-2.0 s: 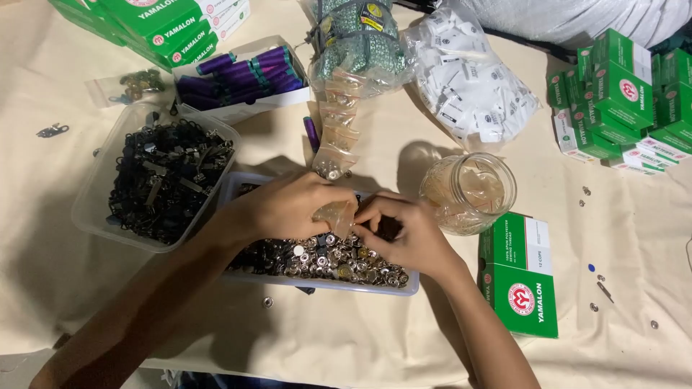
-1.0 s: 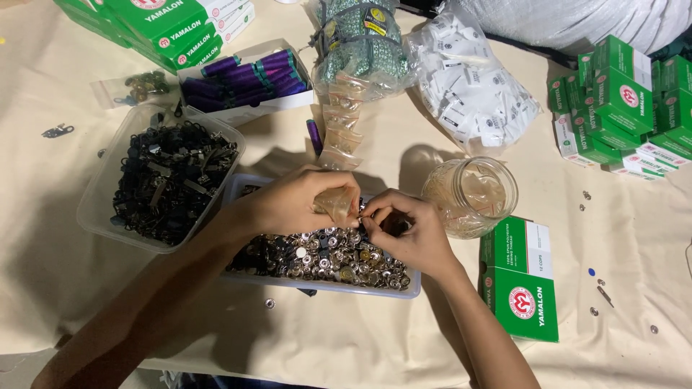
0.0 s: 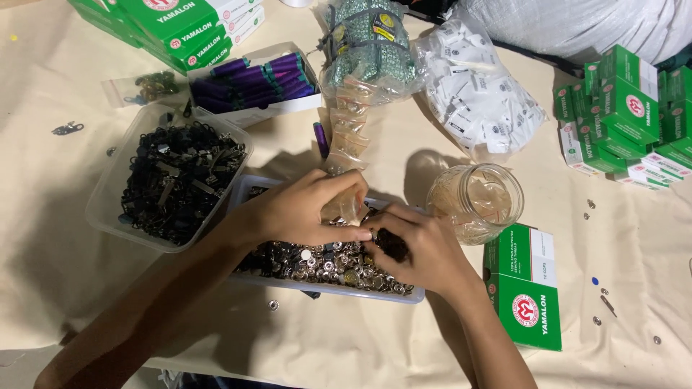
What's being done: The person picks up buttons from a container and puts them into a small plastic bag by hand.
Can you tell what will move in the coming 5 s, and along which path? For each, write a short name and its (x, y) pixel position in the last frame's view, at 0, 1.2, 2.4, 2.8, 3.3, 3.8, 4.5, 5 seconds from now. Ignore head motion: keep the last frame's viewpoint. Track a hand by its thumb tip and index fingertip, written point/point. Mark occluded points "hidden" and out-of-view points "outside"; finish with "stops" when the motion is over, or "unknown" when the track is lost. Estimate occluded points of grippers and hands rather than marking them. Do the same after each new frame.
small clear plastic bag: (346, 207) (351, 209) (349, 181) (347, 183) (347, 181) (346, 191) (353, 182) (353, 186)
left hand: (369, 239)/(369, 204) (367, 232)/(371, 201) (358, 205)/(363, 170) (362, 200)/(364, 165) (356, 199)/(362, 182) (357, 213)/(364, 187) (354, 190)/(364, 173) (355, 194)/(359, 178)
right hand: (371, 246)/(368, 232) (398, 213)/(392, 203) (363, 226)/(355, 215) (355, 237)/(355, 222) (356, 227)/(347, 218) (375, 215)/(376, 209) (366, 224)/(360, 213) (361, 224)/(358, 212)

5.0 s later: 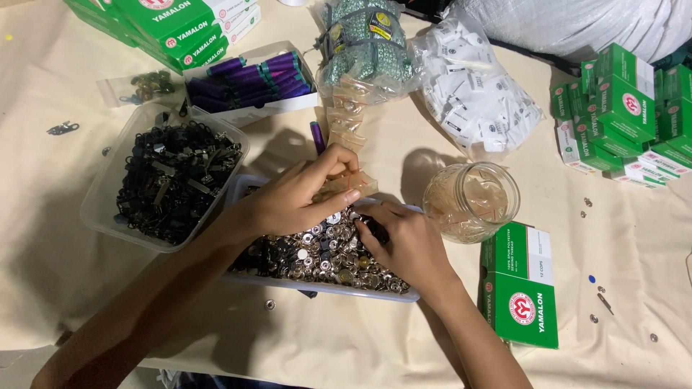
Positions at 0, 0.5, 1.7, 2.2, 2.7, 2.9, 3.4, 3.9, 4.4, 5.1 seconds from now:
small clear plastic bag: (348, 185) (345, 201) (343, 198) (343, 199) (344, 197) (345, 197) (352, 216) (353, 208) (274, 211) (286, 185)
left hand: (350, 193)/(354, 176) (356, 214)/(377, 178) (356, 219)/(370, 186) (357, 223)/(369, 190) (357, 219)/(369, 187) (357, 214)/(370, 193) (363, 231)/(376, 214) (360, 220)/(372, 208) (292, 227)/(293, 199) (302, 208)/(316, 184)
right hand: (357, 223)/(354, 211) (369, 217)/(374, 210) (360, 226)/(365, 217) (362, 226)/(366, 217) (363, 225)/(367, 217) (371, 219)/(374, 215) (376, 214)/(381, 218) (388, 198)/(380, 199) (348, 261)/(351, 245) (266, 237)/(271, 235)

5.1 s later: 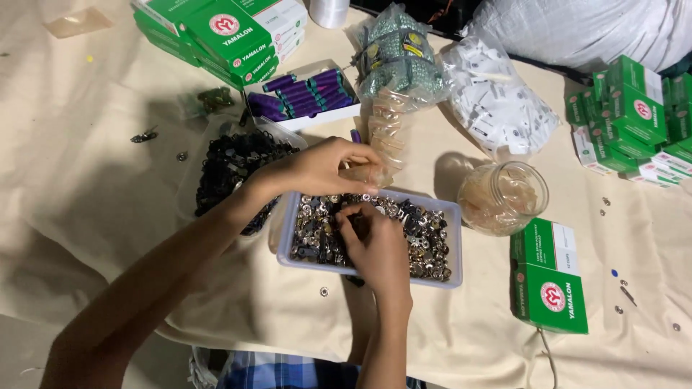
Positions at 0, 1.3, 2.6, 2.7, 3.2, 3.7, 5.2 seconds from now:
small clear plastic bag: (363, 173) (366, 139) (344, 135) (340, 141) (338, 155) (343, 162) (349, 164)
left hand: (378, 191)/(385, 174) (373, 145)/(383, 135) (343, 129)/(347, 144) (339, 136)/(338, 153) (351, 158)/(346, 162) (357, 167)/(345, 163) (341, 173)/(354, 152)
right hand: (340, 219)/(341, 218) (329, 226)/(330, 217) (314, 238)/(313, 223) (328, 232)/(330, 224) (310, 239)/(304, 229) (308, 238)/(302, 234) (320, 236)/(311, 230)

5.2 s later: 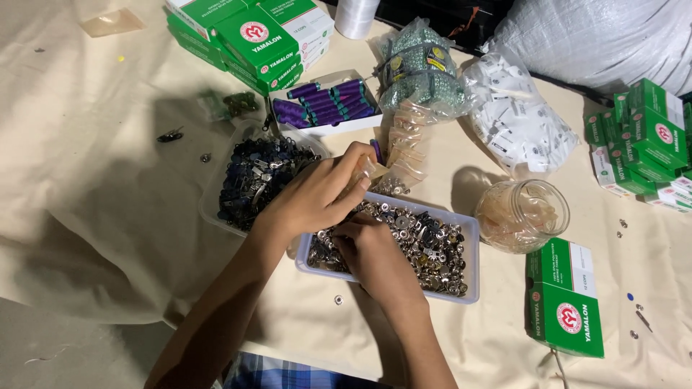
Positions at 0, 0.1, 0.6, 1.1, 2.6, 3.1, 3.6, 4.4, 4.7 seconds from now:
small clear plastic bag: (368, 171) (368, 170) (384, 214) (389, 218) (369, 164) (397, 205) (393, 224) (394, 217) (396, 208)
left hand: (360, 179)/(374, 159) (358, 176)/(373, 158) (386, 233)/(386, 205) (388, 232)/(402, 205) (383, 175)/(367, 127) (405, 222)/(413, 188) (397, 236)/(409, 211) (392, 228)/(402, 203) (397, 221)/(401, 201)
right hand: (335, 242)/(326, 235) (341, 237)/(334, 233) (424, 223)/(422, 216) (421, 226)/(415, 212) (338, 251)/(337, 239) (441, 226)/(437, 221) (417, 225)/(411, 222) (423, 223)/(407, 220) (443, 226)/(431, 216)

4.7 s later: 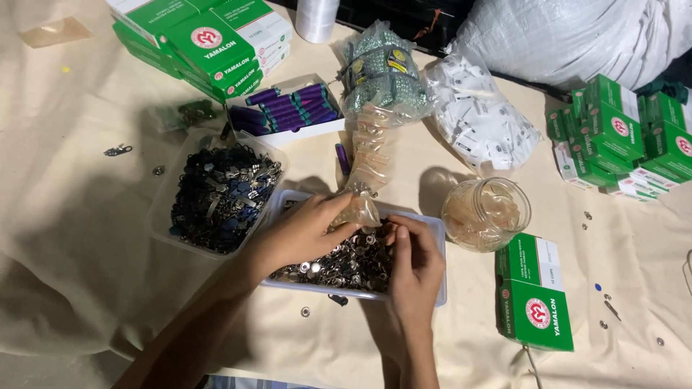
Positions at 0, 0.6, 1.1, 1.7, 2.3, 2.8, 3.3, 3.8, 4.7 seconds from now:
small clear plastic bag: (357, 212) (361, 213) (363, 235) (351, 201) (355, 207) (355, 206) (356, 209) (359, 228) (355, 209)
left hand: (358, 226)/(362, 204) (359, 225)/(350, 218) (367, 254)/(375, 219) (361, 212)/(351, 187) (361, 224)/(352, 195) (362, 222)/(354, 187) (361, 228)/(359, 194) (369, 243)/(373, 211) (365, 222)/(354, 191)
right hand: (402, 228)/(391, 219) (372, 241)/(372, 236) (394, 241)/(394, 238) (376, 228)/(378, 220) (371, 221)/(375, 213) (376, 222)/(378, 214) (398, 221)/(399, 218) (387, 234)/(377, 223) (373, 228)/(372, 221)

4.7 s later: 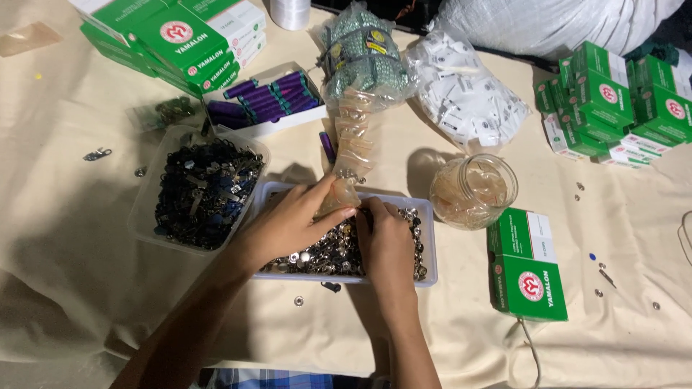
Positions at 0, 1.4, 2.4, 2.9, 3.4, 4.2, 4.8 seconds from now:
left hand: (348, 209)/(337, 179) (336, 211)/(331, 192) (340, 208)/(336, 178) (340, 213)/(337, 183) (341, 208)/(333, 205) (333, 209)/(331, 210) (344, 211)/(331, 215)

